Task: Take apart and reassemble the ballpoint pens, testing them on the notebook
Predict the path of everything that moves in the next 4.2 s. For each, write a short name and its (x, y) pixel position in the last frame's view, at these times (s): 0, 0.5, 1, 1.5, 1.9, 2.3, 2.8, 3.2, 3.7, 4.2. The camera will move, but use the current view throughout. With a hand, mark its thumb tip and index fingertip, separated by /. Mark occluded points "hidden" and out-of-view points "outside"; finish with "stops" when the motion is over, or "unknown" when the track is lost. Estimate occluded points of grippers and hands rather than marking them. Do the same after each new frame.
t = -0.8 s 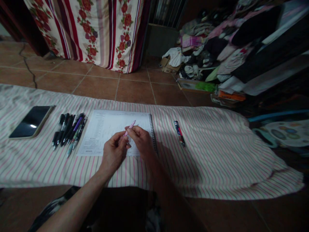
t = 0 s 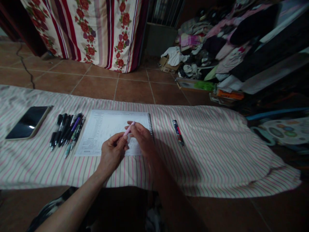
right hand: (130, 126)/(127, 123) (136, 125)/(132, 123) (134, 125)/(134, 129) (138, 122)/(132, 124) (135, 125)/(131, 125) (134, 125)/(134, 130) (137, 123)/(132, 125) (135, 125)/(132, 125) (134, 125)/(135, 130) (137, 124)/(132, 123)

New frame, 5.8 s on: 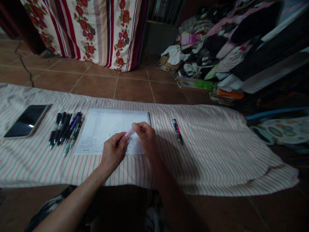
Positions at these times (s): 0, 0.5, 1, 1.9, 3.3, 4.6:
pink ballpoint pen: (127, 134) (127, 134) (131, 132) (135, 135) (134, 134) (127, 134)
left hand: (128, 138)/(128, 136) (129, 138)/(129, 136) (132, 139)/(131, 135) (137, 140)/(137, 137) (136, 140)/(136, 137) (128, 138)/(130, 136)
right hand: (133, 124)/(133, 128) (135, 124)/(132, 124) (144, 122)/(136, 119) (148, 126)/(141, 121) (146, 123)/(139, 121) (137, 124)/(131, 122)

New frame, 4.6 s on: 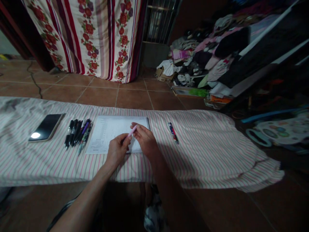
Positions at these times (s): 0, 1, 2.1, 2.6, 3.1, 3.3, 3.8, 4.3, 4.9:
pink ballpoint pen: (130, 134) (128, 132) (141, 132) (144, 130) (145, 133) (145, 131) (141, 130) (138, 130) (148, 122)
left hand: (132, 137)/(133, 137) (130, 133)/(132, 136) (141, 142)/(143, 131) (145, 141)/(146, 130) (148, 142)/(148, 134) (149, 143)/(149, 135) (146, 143)/(147, 135) (143, 143)/(148, 139) (137, 145)/(142, 144)
right hand: (138, 125)/(134, 124) (131, 125)/(127, 128) (145, 119)/(141, 124) unknown

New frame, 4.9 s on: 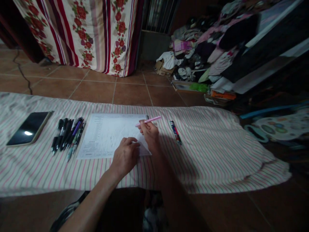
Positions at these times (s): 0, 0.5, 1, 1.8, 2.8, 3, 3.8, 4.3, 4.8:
pink ballpoint pen: (148, 121) (144, 124) (146, 124) (146, 125) (137, 132) (137, 132) (149, 123) stops
left hand: (136, 148)/(142, 146) (136, 148)/(142, 147) (136, 148)/(142, 147) (136, 142)/(140, 139) (141, 138)/(140, 132) (140, 138)/(140, 132) (137, 139)/(139, 136) (139, 147)/(144, 146) (139, 147)/(144, 145)
right hand: (142, 121)/(139, 124) (136, 125)/(134, 125) (139, 124)/(136, 124) (141, 125)/(138, 121) (132, 131)/(133, 122) (132, 131)/(132, 123) (141, 121)/(138, 121) (143, 123)/(140, 124) (145, 123)/(142, 125)

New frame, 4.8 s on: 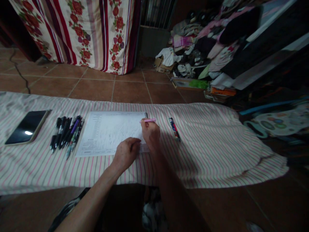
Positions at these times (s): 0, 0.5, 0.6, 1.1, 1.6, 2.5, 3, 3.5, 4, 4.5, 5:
pink ballpoint pen: (148, 121) (148, 121) (147, 120) (146, 121) (163, 119) (201, 125) (198, 129) (194, 129) stops
left hand: (137, 143)/(142, 142) (137, 144)/(142, 143) (137, 144)/(142, 143) (137, 144)/(142, 143) (138, 144)/(142, 143) (143, 153)/(146, 151) (141, 156)/(144, 156) (141, 159)/(144, 159) (110, 149)/(116, 142) (75, 142)/(78, 140) (76, 138)/(79, 136)
right hand: (143, 120)/(141, 122) (143, 120)/(141, 120) (141, 120)/(138, 123) (140, 121)/(139, 123) (157, 119)/(153, 119) (195, 130)/(201, 126) (198, 130)/(199, 127) (194, 129)/(195, 127) (167, 127)/(168, 118) (111, 143)/(107, 136) (110, 138)/(104, 133)

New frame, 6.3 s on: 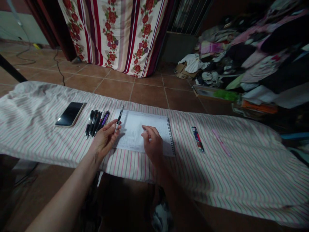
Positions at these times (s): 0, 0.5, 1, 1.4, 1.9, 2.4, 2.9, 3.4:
black and silver ballpoint pen: (119, 118) (120, 123) (125, 126) (127, 129) stops
left hand: (116, 126)/(118, 121) (124, 128)/(123, 122) (132, 130)/(131, 125) (136, 131)/(135, 126) stops
right hand: (147, 132)/(141, 127) (136, 133)/(133, 128) (141, 130)/(138, 129) (145, 128)/(143, 128) (146, 127)/(144, 133) (145, 128)/(143, 129) (146, 125)/(144, 131) (144, 128)/(143, 129)

